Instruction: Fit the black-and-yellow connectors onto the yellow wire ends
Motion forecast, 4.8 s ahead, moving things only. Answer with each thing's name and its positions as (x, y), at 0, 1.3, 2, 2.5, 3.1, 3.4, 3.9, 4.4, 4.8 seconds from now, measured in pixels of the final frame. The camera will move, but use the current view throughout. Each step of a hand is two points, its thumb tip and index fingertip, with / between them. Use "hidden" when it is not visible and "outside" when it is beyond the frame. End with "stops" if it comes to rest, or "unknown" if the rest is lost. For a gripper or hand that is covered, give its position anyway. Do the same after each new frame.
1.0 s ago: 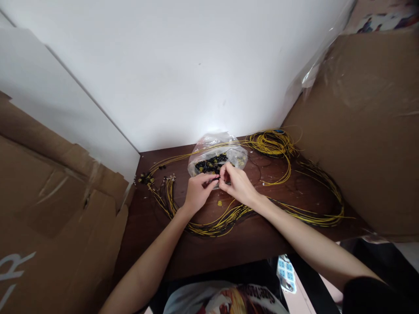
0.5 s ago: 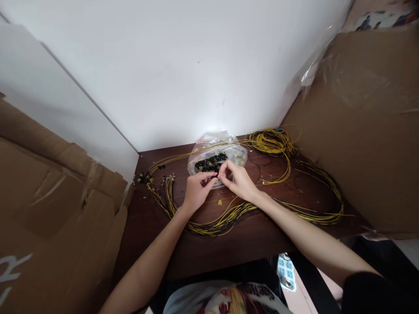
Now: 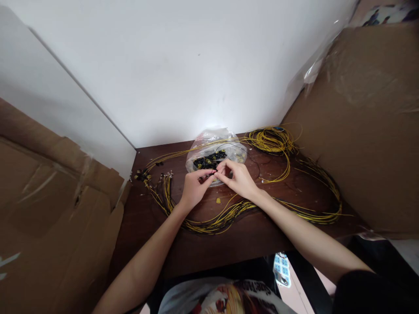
thin black wire: (217, 172) (219, 171) (216, 172) (219, 174) (230, 147) (222, 163) (220, 165) (230, 156) (232, 150)
left hand: (215, 176)/(215, 172) (213, 173)/(211, 166) (212, 172)/(213, 173) (196, 162)/(194, 162) (179, 162)/(183, 155) (212, 173)/(216, 165) (213, 174)/(216, 171) (217, 176)/(220, 175) (217, 176)/(219, 175)
right hand: (217, 174)/(219, 173) (221, 171)/(223, 176) (217, 176)/(217, 175) (222, 176)/(222, 178) (233, 155)/(230, 152) (222, 169)/(223, 166) (219, 173)/(216, 168) (227, 163)/(228, 164) (227, 160)/(226, 159)

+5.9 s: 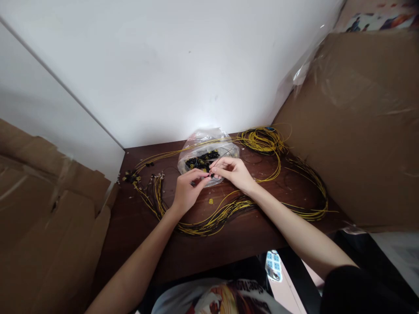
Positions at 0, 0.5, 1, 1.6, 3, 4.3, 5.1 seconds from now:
thin black wire: (216, 164) (224, 155) (217, 164) (218, 162) (215, 167) (219, 163) (220, 162)
right hand: (212, 171)/(212, 170) (222, 157)/(222, 157) (212, 169)/(213, 168) (215, 168)/(214, 165) (211, 172)/(211, 169) (213, 166)/(216, 169) (215, 163)/(217, 166)

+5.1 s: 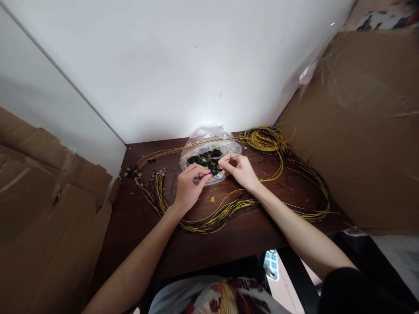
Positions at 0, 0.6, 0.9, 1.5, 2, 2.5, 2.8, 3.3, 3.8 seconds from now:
right hand: (218, 161)/(220, 165) (213, 171)/(214, 171) (214, 168)/(215, 168) (214, 168)/(218, 167) (213, 172)/(215, 170) (213, 172)/(213, 169) (214, 168)/(215, 168) (212, 173)/(213, 171) (213, 168)/(214, 167)

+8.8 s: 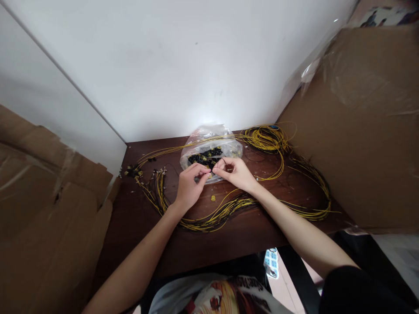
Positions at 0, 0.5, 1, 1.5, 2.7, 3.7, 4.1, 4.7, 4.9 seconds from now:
right hand: (214, 170)/(217, 173) (213, 171)/(217, 173) (213, 171)/(216, 174) (213, 172)/(217, 174) (216, 171)/(220, 175) (223, 169)/(222, 172) (216, 175)/(215, 177) (220, 171)/(220, 174) (222, 171)/(221, 173)

